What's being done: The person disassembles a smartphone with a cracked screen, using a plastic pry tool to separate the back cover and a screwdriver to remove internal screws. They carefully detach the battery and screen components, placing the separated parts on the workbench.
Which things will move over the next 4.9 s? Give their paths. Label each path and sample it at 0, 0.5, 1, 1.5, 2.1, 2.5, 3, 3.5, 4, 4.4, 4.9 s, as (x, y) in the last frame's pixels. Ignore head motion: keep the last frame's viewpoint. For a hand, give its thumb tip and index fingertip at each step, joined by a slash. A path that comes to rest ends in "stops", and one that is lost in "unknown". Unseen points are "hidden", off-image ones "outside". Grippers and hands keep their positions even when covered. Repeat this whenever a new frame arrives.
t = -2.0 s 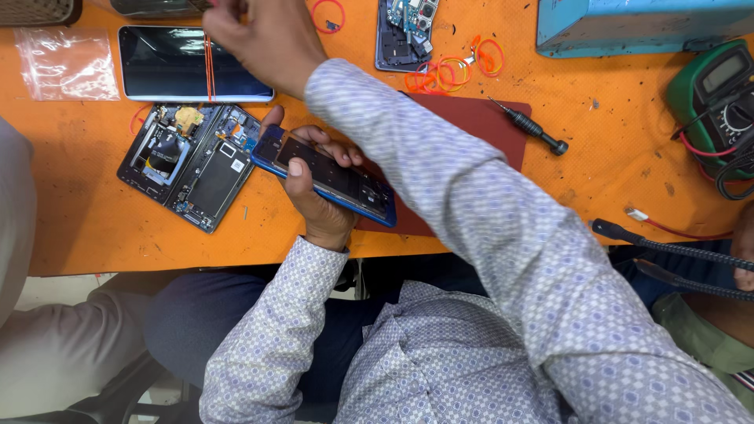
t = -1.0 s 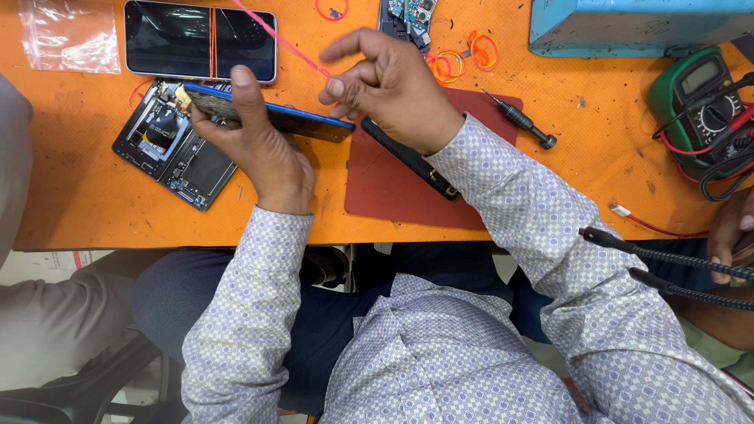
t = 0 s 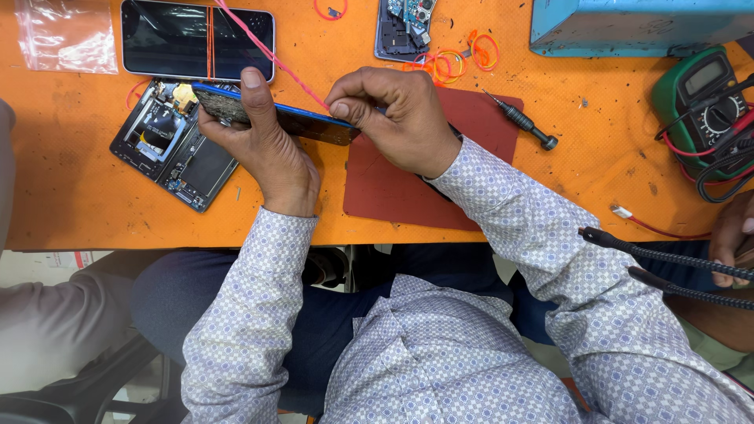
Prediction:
blue smartphone with cracked screen: (277, 114) (276, 112) (291, 105) (360, 101) (368, 100) (351, 109) (361, 124) (360, 124) (360, 125) (359, 127) (382, 155)
black phone back cover: (391, 155) (391, 155) (391, 155) (391, 155) (434, 136) (424, 134) (437, 121) stops
pink-red string: (271, 55) (275, 57) (249, 28) outside stops
left hand: (251, 84)/(213, 86) (259, 79)/(214, 85) (284, 76)/(214, 72) (405, 85)/(302, 51) (416, 87)/(312, 46) (367, 84)/(293, 46) (360, 91)/(310, 60) (363, 91)/(313, 66) (365, 94)/(314, 68) (364, 95)/(310, 67) outside
right hand: (334, 109)/(335, 104) (333, 111)/(343, 105) (378, 83)/(368, 44) (417, 160)/(426, 153) (451, 155)/(445, 144) (436, 192)/(447, 124) (429, 187)/(403, 153) (426, 187)/(401, 155) (425, 195)/(395, 143) (423, 194)/(394, 145) (432, 190)/(409, 167)

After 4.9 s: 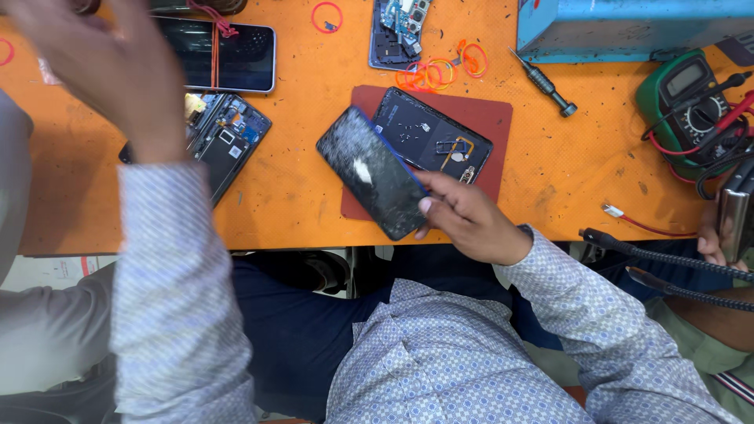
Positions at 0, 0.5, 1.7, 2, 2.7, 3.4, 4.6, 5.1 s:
blue smartphone with cracked screen: (372, 172) (374, 168) (370, 169) (370, 169) (387, 179) (381, 184) (379, 190) (385, 188)
white blade pry tool: hidden hidden hidden (456, 221) (466, 190) (468, 186) (441, 197) (442, 197)
left hand: outside/(99, 10) outside/(88, 8) (82, 78)/(95, 91) (389, 210)/(394, 220) (383, 147)/(331, 130) (403, 171)/(349, 160) (406, 186)/(358, 170) (415, 177)/(361, 168)
right hand: (424, 203)/(402, 181) (418, 198)/(419, 161) (433, 212)/(433, 186) (426, 211)/(395, 195) (481, 208)/(452, 203) (477, 192)/(464, 185) (414, 190)/(411, 176) (419, 187)/(416, 174)

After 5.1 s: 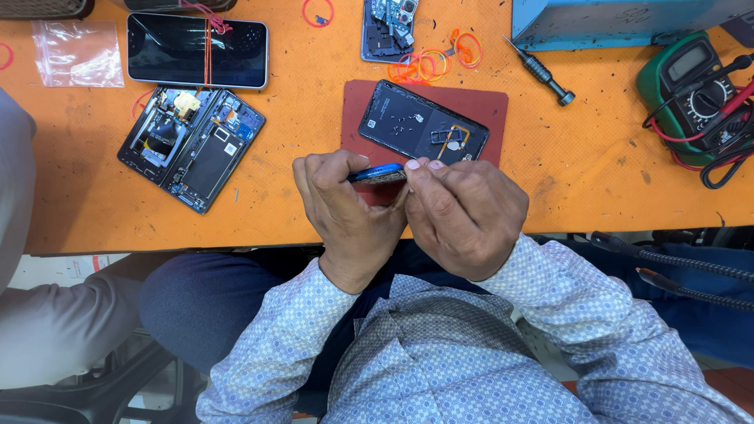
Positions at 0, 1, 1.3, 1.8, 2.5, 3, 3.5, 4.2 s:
blue smartphone with cracked screen: (377, 177) (390, 179) (394, 180) (389, 178) (383, 173) (378, 174) (385, 176) (377, 169)
left hand: (415, 168)/(357, 160) (405, 175)/(378, 169) (404, 178)/(384, 167) (399, 176)/(367, 166) (383, 172)/(365, 165) (393, 171)/(365, 169) (394, 173)/(366, 162) (388, 168)/(365, 166)
right hand: (419, 178)/(413, 164) (417, 181)/(412, 166) (416, 183)/(412, 169) (405, 182)/(406, 168) (392, 175)/(397, 168) (400, 181)/(396, 169) (402, 181)/(402, 169) (391, 178)/(393, 167)

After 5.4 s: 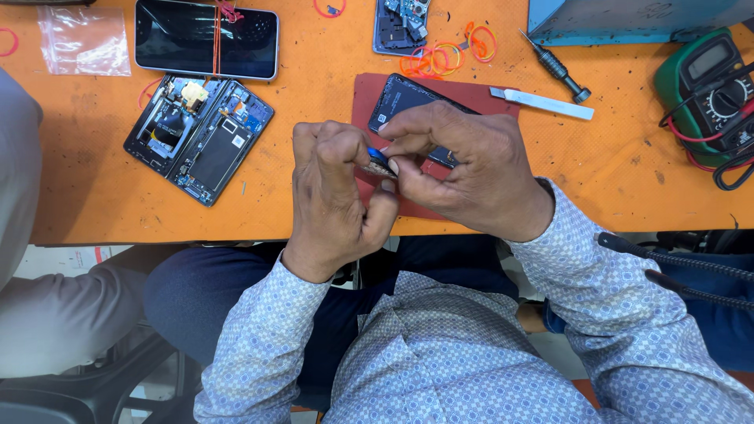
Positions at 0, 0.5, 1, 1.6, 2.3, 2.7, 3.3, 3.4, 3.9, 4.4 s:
blue smartphone with cracked screen: (378, 161) (376, 159) (366, 181) (410, 187) (419, 194) (425, 197) (435, 192) (431, 181) (374, 141) (373, 142)
left hand: (379, 180)/(361, 153) (366, 170)/(351, 142) (408, 170)/(325, 153) (437, 213)/(425, 142) (441, 223)/(442, 144) (451, 225)/(455, 155) (450, 232)/(473, 146) (456, 226)/(441, 123) (389, 129)/(322, 93) (394, 132)/(322, 90)
right hand: (399, 160)/(393, 126) (411, 180)/(398, 131) (435, 200)/(433, 185) (462, 210)/(454, 178) (463, 212)/(435, 180) (468, 212)/(452, 188) (481, 211)/(463, 178) (487, 195)/(472, 157) (439, 196)/(434, 170) (441, 199)/(433, 179)

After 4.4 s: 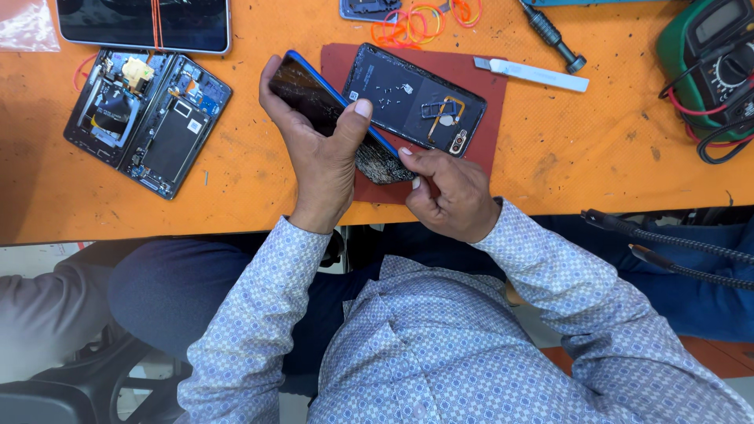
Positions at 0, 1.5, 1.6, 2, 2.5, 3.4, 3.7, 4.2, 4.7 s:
blue smartphone with cracked screen: (342, 118) (361, 130) (363, 132) (367, 131) (371, 133) (374, 138) (383, 141) (340, 160) (344, 138)
white blade pry tool: (531, 74) (531, 74) (531, 74) (531, 74) (531, 74) (531, 74) (531, 74) (509, 71) (528, 76)
left hand: (364, 106)/(280, 59) (359, 106)/(313, 52) (360, 107)/(316, 52) (381, 124)/(327, 52) (385, 131)/(339, 59) (403, 154)/(350, 79) (428, 161)/(360, 80) (286, 121)/(394, 68) (290, 108)/(330, 32)
right hand: (419, 177)/(409, 157) (413, 177)/(385, 90) (414, 173)/(387, 80) (415, 160)/(388, 80) (416, 152)/(392, 92) (427, 143)/(405, 113) (434, 146)/(410, 118) (504, 83)/(509, 46) (365, 238)/(375, 157)

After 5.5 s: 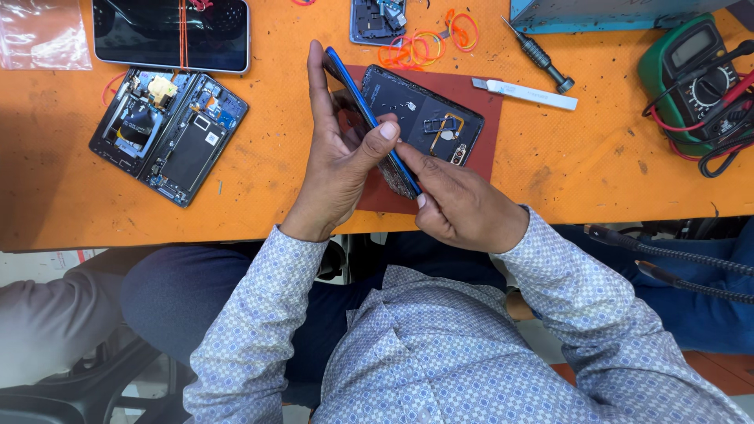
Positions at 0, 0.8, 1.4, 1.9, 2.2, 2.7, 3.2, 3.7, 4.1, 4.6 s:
blue smartphone with cracked screen: (371, 125) (367, 119) (368, 126) (359, 146) (361, 140) (344, 107) (349, 95) (358, 102) stops
dark precision screwdriver: (538, 57) (538, 57) (538, 57) (538, 57) (538, 57) (540, 50) (442, 185) (437, 173) (428, 171) (428, 163)
left hand: (392, 129)/(314, 52) (378, 128)/(318, 68) (377, 136)/(329, 60) (327, 164)/(362, 65) (330, 161)/(386, 92) (308, 125)/(367, 87) (312, 118)/(374, 88) (323, 122)/(380, 92) (325, 124)/(379, 92) (344, 128)/(370, 85)
right hand: (426, 198)/(401, 141) (417, 196)/(407, 142) (418, 191)/(406, 147) (415, 210)/(412, 180) (457, 164)/(455, 151) (548, 67)/(559, 58) (449, 195)/(438, 173) (425, 188)/(461, 158) (417, 185)/(446, 164) (423, 172)/(443, 160)

